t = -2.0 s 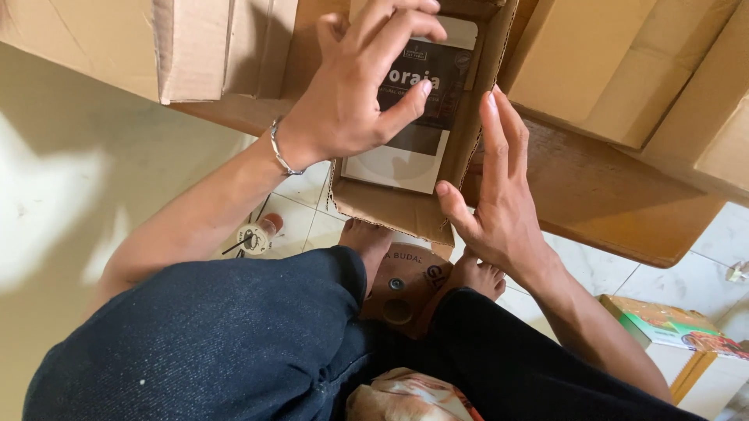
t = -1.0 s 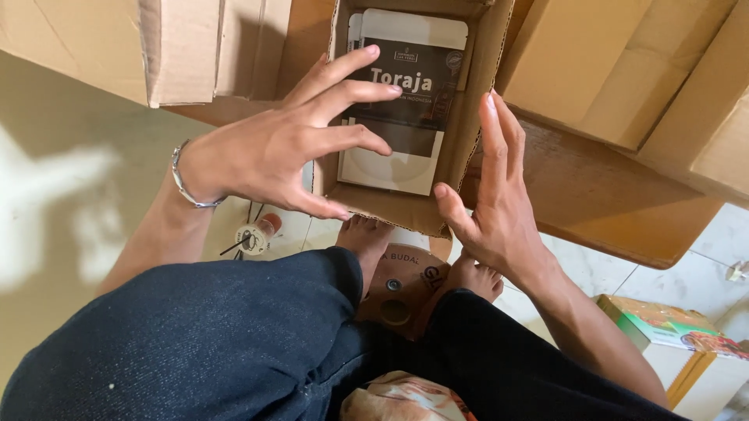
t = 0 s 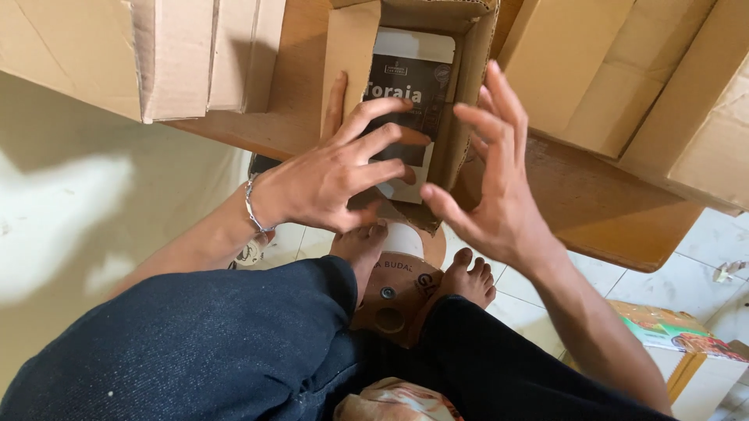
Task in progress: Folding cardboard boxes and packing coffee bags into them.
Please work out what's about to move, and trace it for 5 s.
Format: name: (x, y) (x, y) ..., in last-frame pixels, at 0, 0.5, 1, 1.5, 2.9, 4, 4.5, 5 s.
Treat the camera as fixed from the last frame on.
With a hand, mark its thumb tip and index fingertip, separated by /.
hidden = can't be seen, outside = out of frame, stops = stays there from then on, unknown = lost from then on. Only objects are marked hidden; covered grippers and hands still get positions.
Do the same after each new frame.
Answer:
small brown cardboard box: (404, 111) (385, 111) (370, 106) (374, 110) (361, 120) (348, 119) (357, 119) (362, 122)
left hand: (377, 206)/(393, 176) (405, 195)/(418, 166) (400, 195)/(401, 162) (394, 205)/(396, 200) (395, 209)/(408, 225) (388, 236)/(379, 241) (394, 234)/(381, 245) (412, 236)/(434, 234)
right hand: (419, 191)/(455, 107) (414, 178)/(475, 69) (410, 180)/(442, 80) (438, 159)/(456, 79) (436, 153)/(453, 144) (417, 200)/(419, 177) (406, 178)/(397, 16) (386, 155)/outside

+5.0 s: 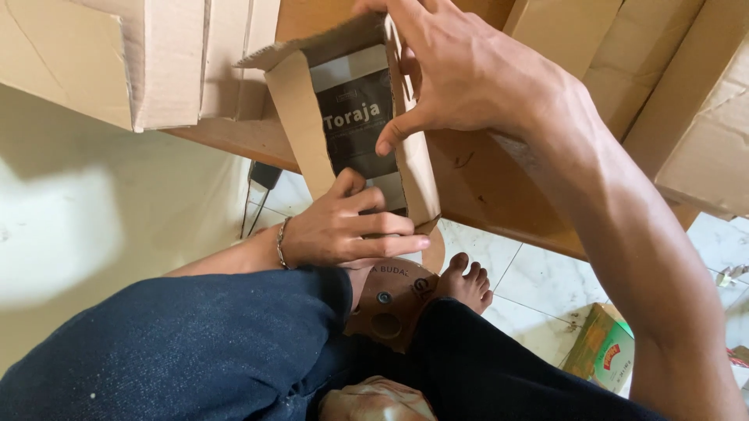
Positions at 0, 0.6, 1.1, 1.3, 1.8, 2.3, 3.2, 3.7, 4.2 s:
small brown cardboard box: (355, 126) (352, 128) (354, 134) (354, 138) (359, 135) (345, 112) (400, 88) (634, 26) (660, 17)
left hand: (405, 239)/(427, 237) (415, 216)/(415, 219) (422, 210)/(423, 215) (423, 204)/(422, 214) (434, 215)/(435, 192) (376, 174)/(390, 154) (359, 140)/(322, 55) (550, 89)/outside (546, 117)/(541, 15)
right hand: (379, 159)/(370, 5) (365, 140)/(376, 38) (361, 74)/(358, 42) (365, 63)/(329, 52) (353, 103)/(364, 97) (398, 119)/(388, 66) (424, 236)/(497, 147) outside outside

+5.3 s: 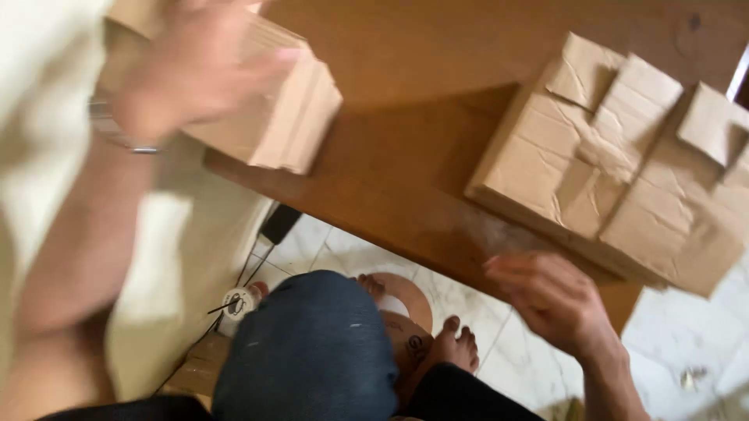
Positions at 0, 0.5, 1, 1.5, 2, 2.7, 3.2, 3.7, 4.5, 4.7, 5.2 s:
small brown cardboard box: (199, 76) (199, 76) (262, 109) (407, 161) (413, 165) (407, 170) (400, 172) (409, 173) stops
black and white Toraja coffee bag: hidden hidden hidden hidden hidden (388, 166) (388, 166) (388, 166) (384, 173) (395, 164) (398, 153)
right hand: (504, 289)/(497, 279) (282, 40)/(284, 36) (290, 117)/(310, 52) (402, 213)/(427, 155) (421, 229)/(415, 191) (396, 233)/(409, 174) (420, 210)/(453, 186) (444, 214)/(406, 185) (393, 177)/(377, 169) (412, 182)/(390, 172) (424, 202)/(395, 180)

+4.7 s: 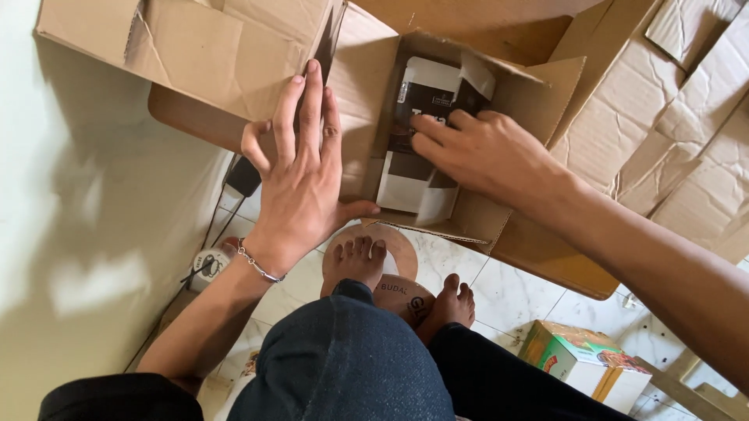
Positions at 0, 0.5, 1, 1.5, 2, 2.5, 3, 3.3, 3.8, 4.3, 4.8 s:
small brown cardboard box: (439, 140) (448, 139) (467, 144) (459, 128) (454, 127) (457, 132) (446, 142) (444, 140) (452, 135) (453, 131) (459, 133)
black and white Toraja coffee bag: (451, 140) (475, 145) stops
left hand: (401, 205)/(330, 94) (385, 216)/(349, 100) (407, 217)/(398, 143) (377, 191)/(380, 154) (388, 180)/(375, 143) (378, 219)/(389, 213) (369, 232)/(377, 232) (370, 231)/(376, 233) (386, 233)/(384, 202) (387, 228)/(380, 179) (390, 221)/(379, 152)
right hand: (450, 153)/(424, 140) (474, 184)/(441, 157) (521, 174)/(516, 144) (504, 129)/(527, 61) (493, 170)/(514, 95) (518, 225)/(511, 178) (562, 135)/(513, 78) (507, 162)/(521, 52) (506, 161)/(546, 67) (507, 160)/(552, 87) (527, 148)/(575, 99)

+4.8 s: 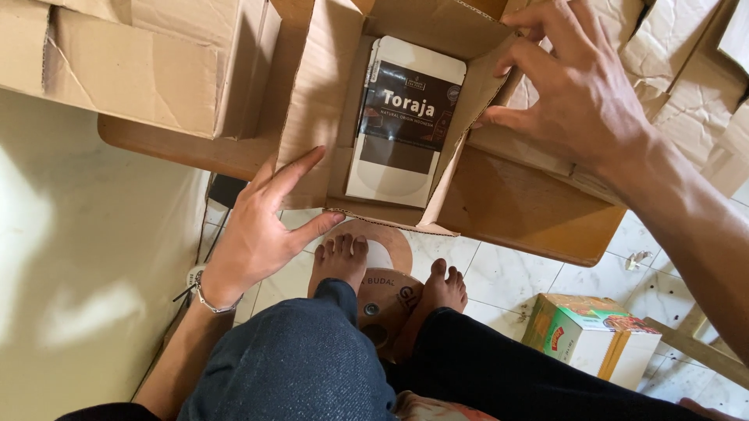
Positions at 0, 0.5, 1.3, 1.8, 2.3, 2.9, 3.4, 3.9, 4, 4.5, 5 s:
small brown cardboard box: (400, 119) (401, 128) (400, 136) stops
left hand: (341, 218)/(322, 150) (332, 202)/(327, 112) (357, 248)/(338, 157) (331, 219)/(361, 163) (313, 209)/(357, 186) (316, 198)/(359, 199) (336, 217)/(310, 197) (319, 194)/(311, 200) (325, 197)/(320, 197) (333, 193)/(341, 178) (340, 185)/(344, 171)
right hand: (477, 125)/(514, 68) (494, 119)/(518, 90) (488, 125)/(511, 91) (488, 124)/(511, 86) (486, 121)/(508, 82) (487, 124)/(510, 82) (484, 123)/(511, 84) (484, 122)/(508, 85) (484, 121)/(507, 86) (487, 131)/(488, 71) (482, 139)/(457, 68)

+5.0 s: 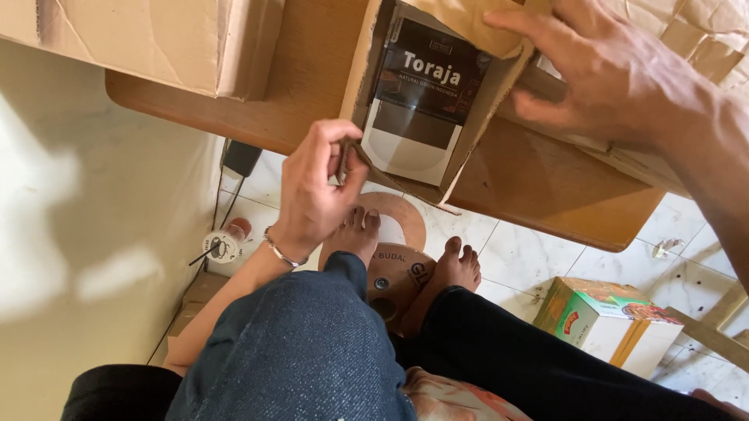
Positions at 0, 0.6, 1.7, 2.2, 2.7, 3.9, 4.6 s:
small brown cardboard box: (424, 99) (421, 97) (433, 77) (489, 6) outside outside outside
left hand: (352, 153)/(357, 137) (374, 210)/(362, 159) (418, 170)/(422, 125) (451, 46)/(468, 5) (454, 86)/(446, 8) (600, 59)/(594, 44) (699, 211)/outside
right hand: (515, 105)/(493, 18) (489, 74)/(478, 22) (473, 122)/(451, 77) (579, 76)/outside (683, 86)/outside outside (420, 300)/(462, 247)

